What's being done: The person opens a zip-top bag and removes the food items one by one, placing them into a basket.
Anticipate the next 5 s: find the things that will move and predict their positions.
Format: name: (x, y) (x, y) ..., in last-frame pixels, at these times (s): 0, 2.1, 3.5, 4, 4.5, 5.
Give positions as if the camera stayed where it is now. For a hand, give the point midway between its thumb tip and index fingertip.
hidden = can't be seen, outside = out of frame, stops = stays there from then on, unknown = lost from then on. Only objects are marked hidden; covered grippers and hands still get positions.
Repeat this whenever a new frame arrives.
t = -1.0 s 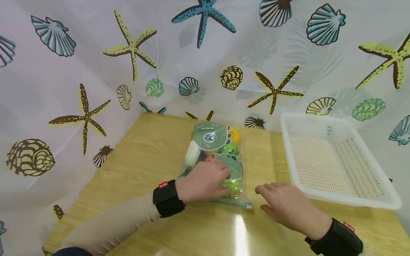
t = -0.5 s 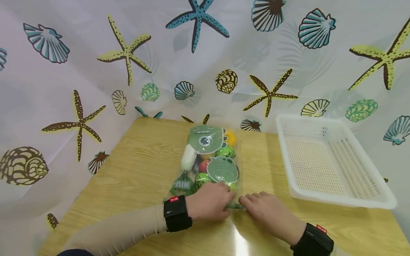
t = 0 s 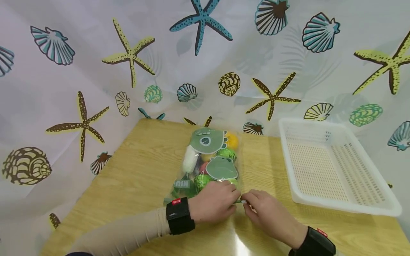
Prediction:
clear zip-top bag: (209, 167) (222, 161) (225, 134) (228, 136) (228, 144) (228, 143)
white radish with green leaves: (188, 166) (200, 157) (189, 134) (201, 136) (208, 144) (207, 142)
dark avocado: hidden (246, 164) (243, 148) (245, 149) (245, 154) (245, 154)
green cabbage: (204, 182) hidden (204, 132) (219, 136) stops
red apple: (205, 168) hidden (214, 148) (220, 151) (224, 156) (224, 157)
left hand: (234, 198) (212, 177) (180, 110) (195, 116) (211, 147) (216, 148)
right hand: (242, 199) (264, 172) (276, 114) (275, 111) (272, 116) (268, 125)

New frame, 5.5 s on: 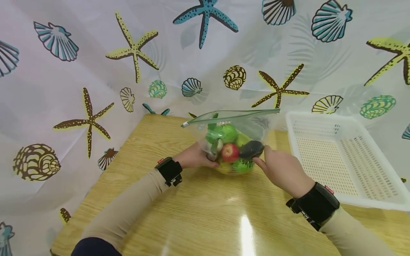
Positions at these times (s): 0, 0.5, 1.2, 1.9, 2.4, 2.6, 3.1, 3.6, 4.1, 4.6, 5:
white radish with green leaves: (214, 137) (224, 139) (223, 145) (224, 143) (221, 139) (221, 144) (220, 150) (218, 147) (219, 148) (222, 138) (235, 124)
dark avocado: (251, 149) (250, 149) (249, 153) (249, 155) (248, 159) hidden hidden hidden hidden hidden (251, 154)
red apple: (230, 152) (230, 156) (228, 161) (228, 161) (229, 163) (229, 164) hidden hidden hidden (230, 159) (230, 158)
right hand: (258, 158) (257, 165) (263, 171) (239, 128) (229, 144) (225, 148) (225, 151) (224, 147) (226, 149) (234, 137) (250, 118)

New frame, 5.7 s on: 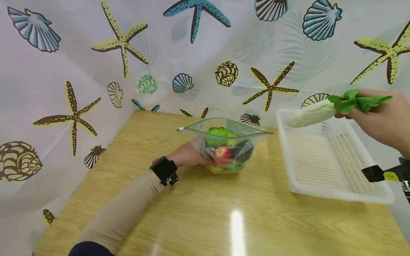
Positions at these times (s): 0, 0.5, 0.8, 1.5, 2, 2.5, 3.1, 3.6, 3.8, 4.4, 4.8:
white radish with green leaves: (327, 110) (312, 138) (307, 145) (301, 156) stops
dark avocado: (242, 150) (242, 151) (242, 151) (242, 152) (242, 152) (242, 156) (241, 154) (242, 155) (242, 158) (237, 150) (235, 136)
right hand: (330, 107) (308, 142) (306, 153) (287, 141) (243, 138) (238, 144) (239, 147) (242, 153) (243, 158) (238, 149) (234, 136)

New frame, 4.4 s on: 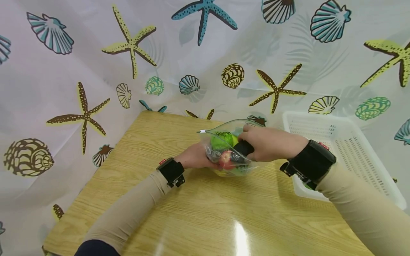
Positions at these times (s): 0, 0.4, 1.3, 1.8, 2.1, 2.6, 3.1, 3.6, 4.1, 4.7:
dark avocado: (242, 151) (240, 136) (313, 130) (336, 145) (339, 149) (334, 154) stops
right hand: (243, 151) (239, 138) (310, 133) (332, 149) (334, 151) (334, 151) (288, 125) (240, 143) (233, 145) (223, 142)

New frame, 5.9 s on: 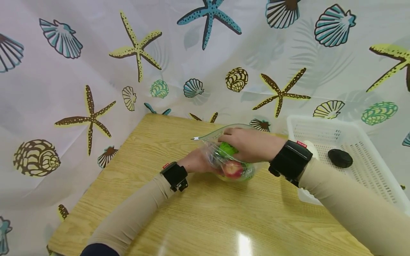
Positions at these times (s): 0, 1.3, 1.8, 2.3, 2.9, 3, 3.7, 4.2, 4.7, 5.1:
green cabbage: (227, 149) (296, 139) (324, 144) (332, 172) (329, 175) stops
right hand: (225, 148) (292, 137) (316, 141) (324, 163) (299, 149) (292, 147) (246, 148) (240, 152) (235, 166) (233, 168)

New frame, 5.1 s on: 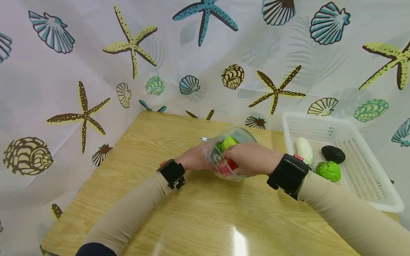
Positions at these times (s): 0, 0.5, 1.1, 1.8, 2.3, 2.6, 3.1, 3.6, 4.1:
red apple: (227, 166) (229, 165) (235, 152) (285, 140) (308, 148) (310, 164) (303, 173) stops
right hand: (230, 165) (231, 164) (236, 152) (284, 141) (304, 146) (303, 160) (297, 167) (288, 155) (248, 152)

